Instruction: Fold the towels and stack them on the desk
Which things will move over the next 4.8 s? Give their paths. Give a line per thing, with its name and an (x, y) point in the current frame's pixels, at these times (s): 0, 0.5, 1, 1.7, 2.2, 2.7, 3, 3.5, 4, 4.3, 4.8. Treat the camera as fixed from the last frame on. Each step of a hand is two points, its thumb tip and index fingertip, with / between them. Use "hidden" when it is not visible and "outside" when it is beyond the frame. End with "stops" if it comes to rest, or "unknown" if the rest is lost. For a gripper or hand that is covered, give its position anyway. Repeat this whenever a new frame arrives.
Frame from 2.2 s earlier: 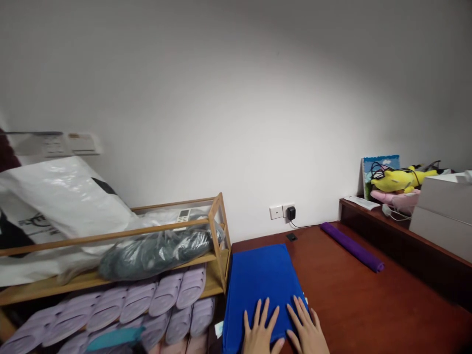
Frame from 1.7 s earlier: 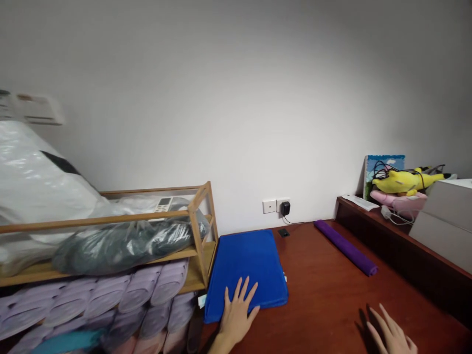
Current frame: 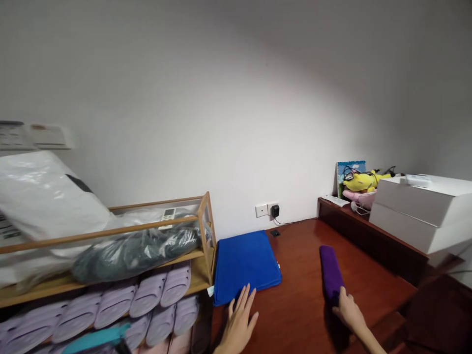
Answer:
purple towel: (332, 277) (308, 323) (291, 336) (287, 329) (289, 331) (288, 328) (287, 328) (281, 333) (272, 349) (270, 351) (281, 339)
left hand: (253, 313)/(257, 290) (293, 316)/(299, 320) (272, 345)/outside (283, 337)/(277, 311) outside/(271, 321) outside/(273, 334) outside/(281, 325) outside/(261, 347) outside outside outside
right hand: (338, 307)/(338, 294) (301, 342)/(302, 319) (298, 321)/(298, 329) (284, 314)/(282, 323) (306, 338)/(301, 313) (311, 334)/(309, 316) (311, 342)/(303, 314) (317, 329)/(309, 306) (314, 334)/(304, 313) (297, 327)/(292, 312) (328, 325)/(320, 311)

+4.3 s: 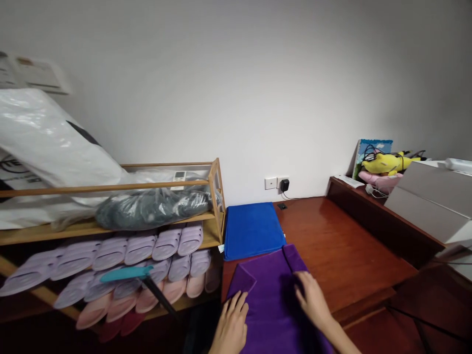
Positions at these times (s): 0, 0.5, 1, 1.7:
purple towel: (273, 303) (282, 295) (282, 283) (292, 284)
left hand: (237, 328)/(250, 305) (233, 325)/(247, 303) (228, 310)/(244, 287) (226, 307)/(241, 278)
right hand: (298, 288)/(294, 275) (325, 289)/(318, 276) (329, 268)/(324, 260) (349, 270)/(343, 265)

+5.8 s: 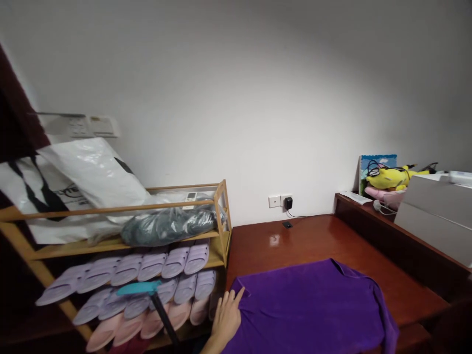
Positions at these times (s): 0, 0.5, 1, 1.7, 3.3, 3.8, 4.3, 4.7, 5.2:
purple towel: (310, 307) (305, 302) (306, 311) (298, 301) (299, 290) (307, 299) stops
left hand: (231, 313)/(242, 289) (228, 316)/(240, 292) (247, 333)/(267, 308) (242, 321)/(249, 304) (245, 295)/(244, 279) (247, 291)/(246, 275) (251, 293)/(250, 276) (255, 290)/(254, 273) (257, 308)/(257, 285)

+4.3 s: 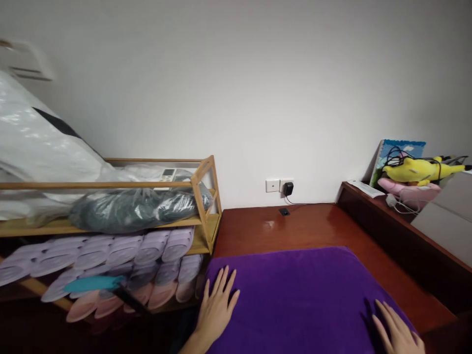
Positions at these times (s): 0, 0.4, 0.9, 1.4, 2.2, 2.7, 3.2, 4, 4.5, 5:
purple towel: (302, 300) (302, 300) (302, 300) (302, 300) (302, 300) (298, 300) (294, 300) (291, 301) stops
left hand: (236, 293)/(235, 272) (240, 290)/(241, 270) (240, 313)/(243, 288) (231, 347)/(236, 315) (219, 329)/(221, 300) (220, 318)/(221, 292) (220, 318)/(222, 292) (248, 283)/(249, 260) (296, 258)/(293, 244) (285, 244)/(281, 238)

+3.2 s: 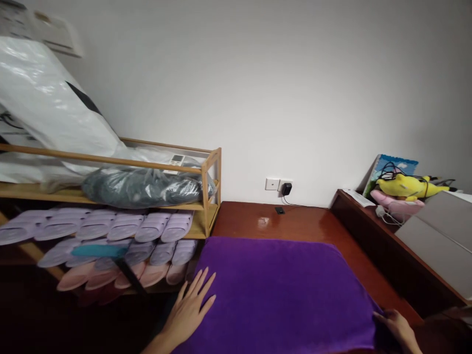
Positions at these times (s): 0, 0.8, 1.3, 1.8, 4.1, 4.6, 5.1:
purple towel: (280, 292) (279, 289) (279, 289) (276, 289) (256, 303) (253, 284) (255, 288)
left hand: (212, 297)/(216, 275) (242, 268)/(246, 248) (287, 254)/(285, 241) (278, 240)/(275, 234) (207, 244)/(202, 249) unknown
right hand: (380, 309)/(383, 313) (345, 315)/(348, 297) unknown

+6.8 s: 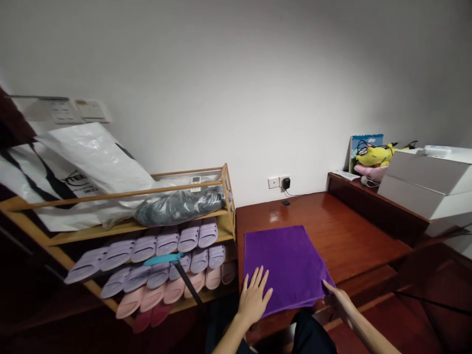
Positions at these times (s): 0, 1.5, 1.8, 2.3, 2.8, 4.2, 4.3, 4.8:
left hand: (271, 289)/(269, 270) (270, 284)/(269, 266) (269, 286)/(268, 269) (265, 255)/(263, 244) (267, 263)/(264, 249) (264, 284)/(262, 265) (261, 263)/(260, 248) (258, 247)/(254, 237)
right hand: (325, 280)/(329, 295) (328, 276)/(332, 278) (339, 276)/(339, 273) (327, 282)/(318, 278) (300, 260)/(299, 246) (307, 272)/(303, 258) (292, 258)/(289, 245) (283, 238)/(285, 229)

